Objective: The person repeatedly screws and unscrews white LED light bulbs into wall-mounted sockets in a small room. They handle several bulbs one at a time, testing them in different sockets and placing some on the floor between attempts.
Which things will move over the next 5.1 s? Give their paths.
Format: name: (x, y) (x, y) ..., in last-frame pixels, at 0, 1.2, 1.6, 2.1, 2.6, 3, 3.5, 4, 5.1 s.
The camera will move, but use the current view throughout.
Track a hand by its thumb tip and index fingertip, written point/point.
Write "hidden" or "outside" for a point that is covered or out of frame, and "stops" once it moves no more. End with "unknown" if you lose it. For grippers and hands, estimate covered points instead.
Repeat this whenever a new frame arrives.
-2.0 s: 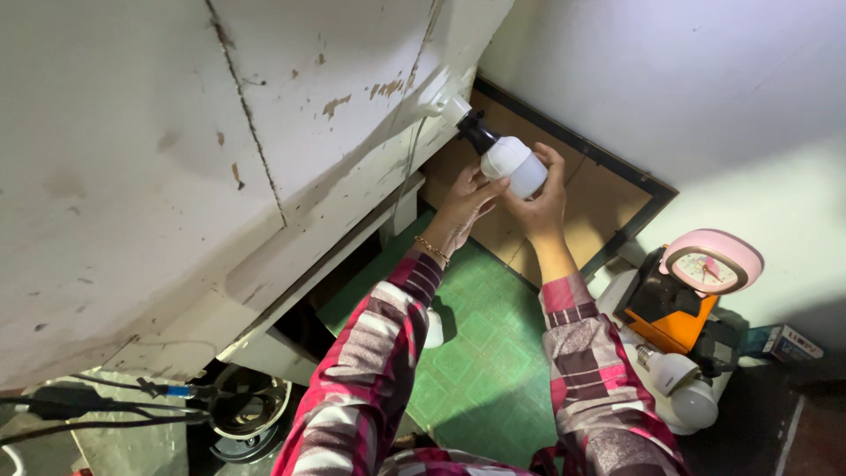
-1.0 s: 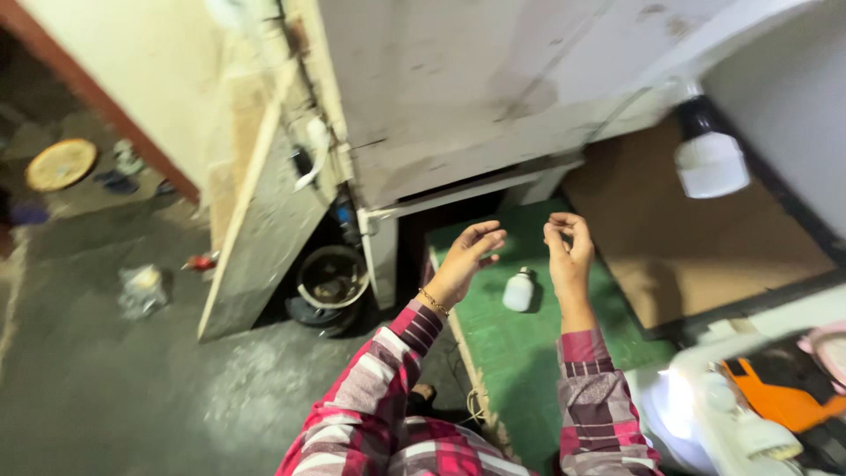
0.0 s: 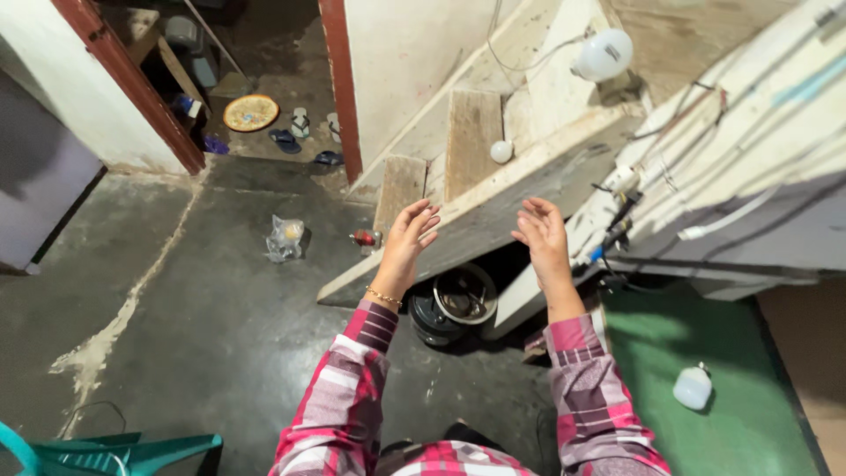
large white LED bulb with printed logo: (603, 56) (571, 23) (562, 31) (551, 26) (546, 17) (546, 15) (542, 18) (538, 5) (548, 23)
left hand: (425, 212)/(428, 201) (471, 40)/(481, 40) (504, 32)/(515, 28) (521, 39)/(532, 32) (523, 41)/(532, 34) (523, 41)/(532, 34) (522, 44)/(532, 36) (521, 37)/(530, 33) (527, 27)/(528, 58)
right hand: (523, 220)/(531, 200) (542, 48)/(599, 21) (534, 41)/(593, 26) (528, 35)/(579, 11) (522, 30)/(573, 3) (521, 29)/(572, 2) (520, 44)/outside (530, 19)/outside (527, 15)/outside

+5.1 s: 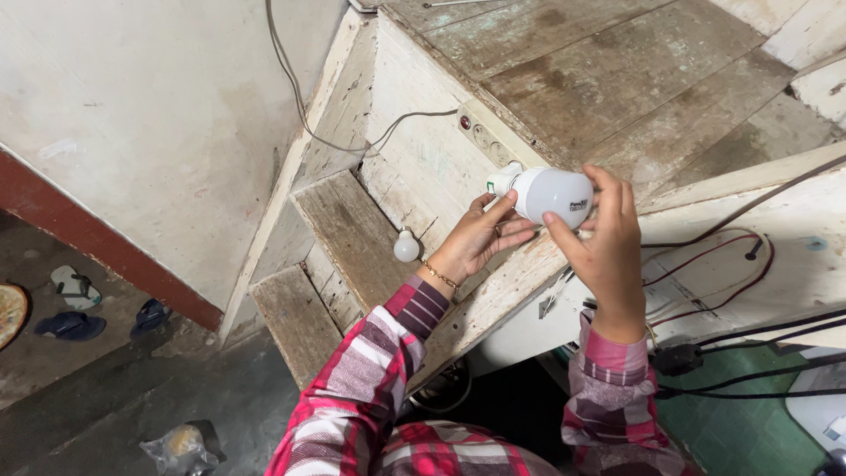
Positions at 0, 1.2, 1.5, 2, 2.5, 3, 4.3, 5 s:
large white LED bulb with printed logo: (553, 197) (551, 203) (554, 203) (554, 204) (552, 207) (551, 205) (549, 208) (554, 214)
left hand: (508, 193)/(494, 198) (508, 191)/(504, 198) (508, 191)/(503, 199) (509, 191)/(508, 201) (509, 191)/(514, 203) (509, 192)/(517, 202) (506, 192)/(517, 203) (513, 199)/(528, 210)
right hand: (547, 217)/(587, 166) (554, 234)/(577, 171) (543, 224)/(593, 170) (537, 226)/(592, 169) (545, 233)/(575, 177) (548, 236)/(573, 178) (554, 240)/(559, 192) (559, 249)/(565, 204)

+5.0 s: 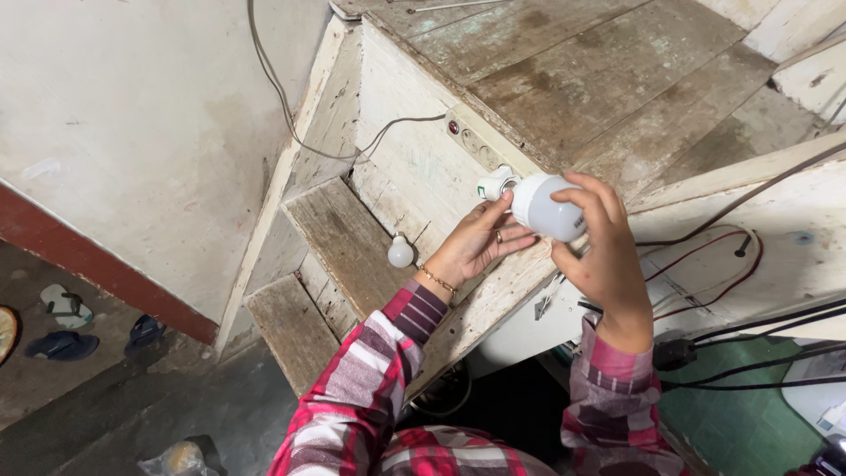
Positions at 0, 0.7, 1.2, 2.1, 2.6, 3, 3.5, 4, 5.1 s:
large white LED bulb with printed logo: (549, 208) (456, 270) (443, 300) (449, 296) (441, 294) (448, 292) (449, 308) hidden hidden
left hand: (505, 193)/(520, 203) (444, 275)/(444, 263) (448, 295)/(433, 292) (457, 291)/(434, 293) (439, 291)/(419, 287) (438, 294)/(425, 285) (612, 466)/(608, 461) (792, 429)/(764, 389) outside
right hand: (554, 242)/(559, 197) (462, 307)/(487, 269) (457, 302)/(464, 288) (462, 307)/(467, 299) (474, 323)/(479, 315) (515, 361)/(518, 346) outside outside outside

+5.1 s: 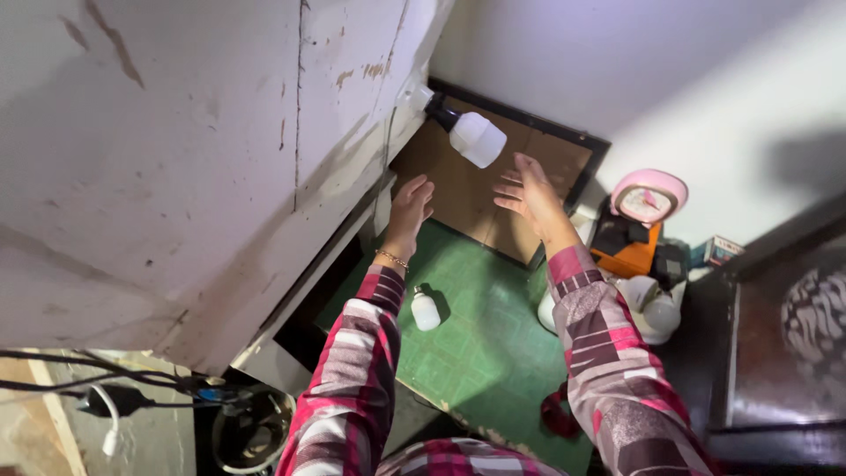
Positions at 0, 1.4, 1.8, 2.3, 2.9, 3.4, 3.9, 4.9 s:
left hand: (428, 187)/(426, 178) (474, 150)/(466, 140) (473, 146)/(464, 139) stops
right hand: (521, 160)/(516, 156) (499, 128)/(496, 119) (486, 143)/(498, 114) (515, 126)/(498, 127) (515, 128)/(501, 125) (495, 155)/(505, 118) (495, 157)/(504, 123) (505, 149)/(504, 130)

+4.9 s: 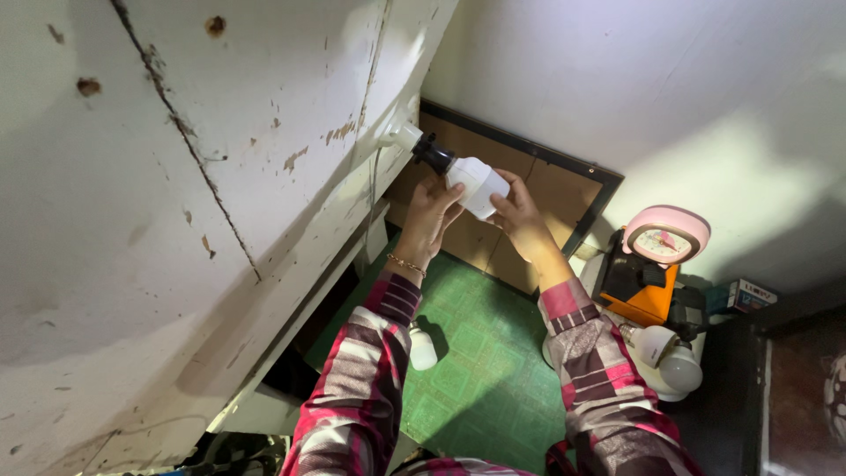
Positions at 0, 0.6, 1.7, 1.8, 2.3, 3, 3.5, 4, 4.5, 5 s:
white LED bulb with angular collar: (477, 186) (478, 219) (463, 331) (463, 333) stops
white rounded cylindrical LED bulb: (422, 349) (422, 349) (422, 357) (422, 358) (421, 360) (424, 358) (425, 355) (428, 341) (455, 293) (503, 244)
left hand: (461, 187)/(446, 176) (464, 220)/(454, 206) (419, 335)/(406, 326) (418, 337)/(404, 330) (416, 340)/(406, 333) (414, 344)/(404, 336) (412, 347)/(407, 344) (411, 342)/(408, 340) (438, 302)/(432, 290) (476, 254)/(468, 234)
right hand: (492, 197)/(492, 172) (484, 237)/(489, 200) (456, 330)/(475, 314) (456, 331)/(475, 315) (457, 329)/(476, 316) (460, 327)/(478, 309) (422, 355)/(429, 329) (426, 353)/(437, 326) (450, 310)/(465, 282) (488, 260)/(517, 220)

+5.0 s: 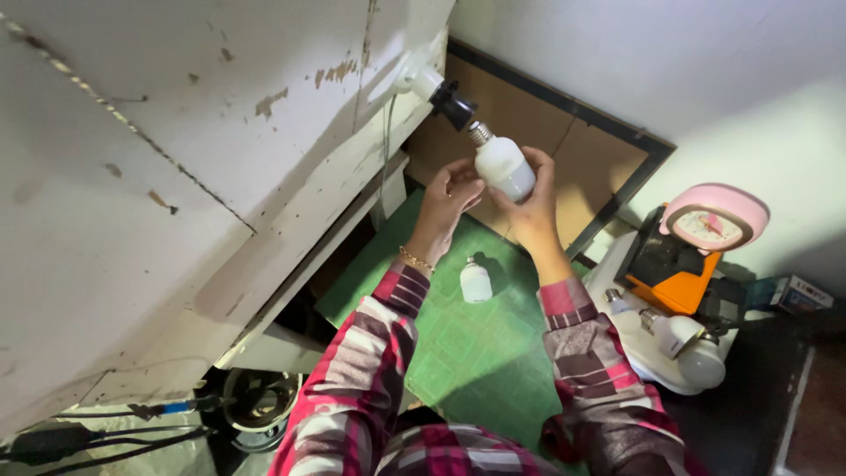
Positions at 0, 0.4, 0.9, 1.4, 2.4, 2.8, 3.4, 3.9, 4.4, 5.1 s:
white rounded cylindrical LED bulb: (504, 167) (507, 148) stops
left hand: (479, 183)/(473, 164) (484, 162)/(476, 147) (488, 155)/(475, 137) (496, 153)/(480, 138) stops
right hand: (490, 189)/(525, 149) (497, 171)/(527, 126) (498, 166)/(532, 124) (535, 142)/(524, 129) (503, 175)/(531, 132) (544, 143)/(529, 136) (531, 146)/(531, 130) (513, 163)/(529, 131) (525, 155)/(527, 133) (518, 165)/(531, 135)

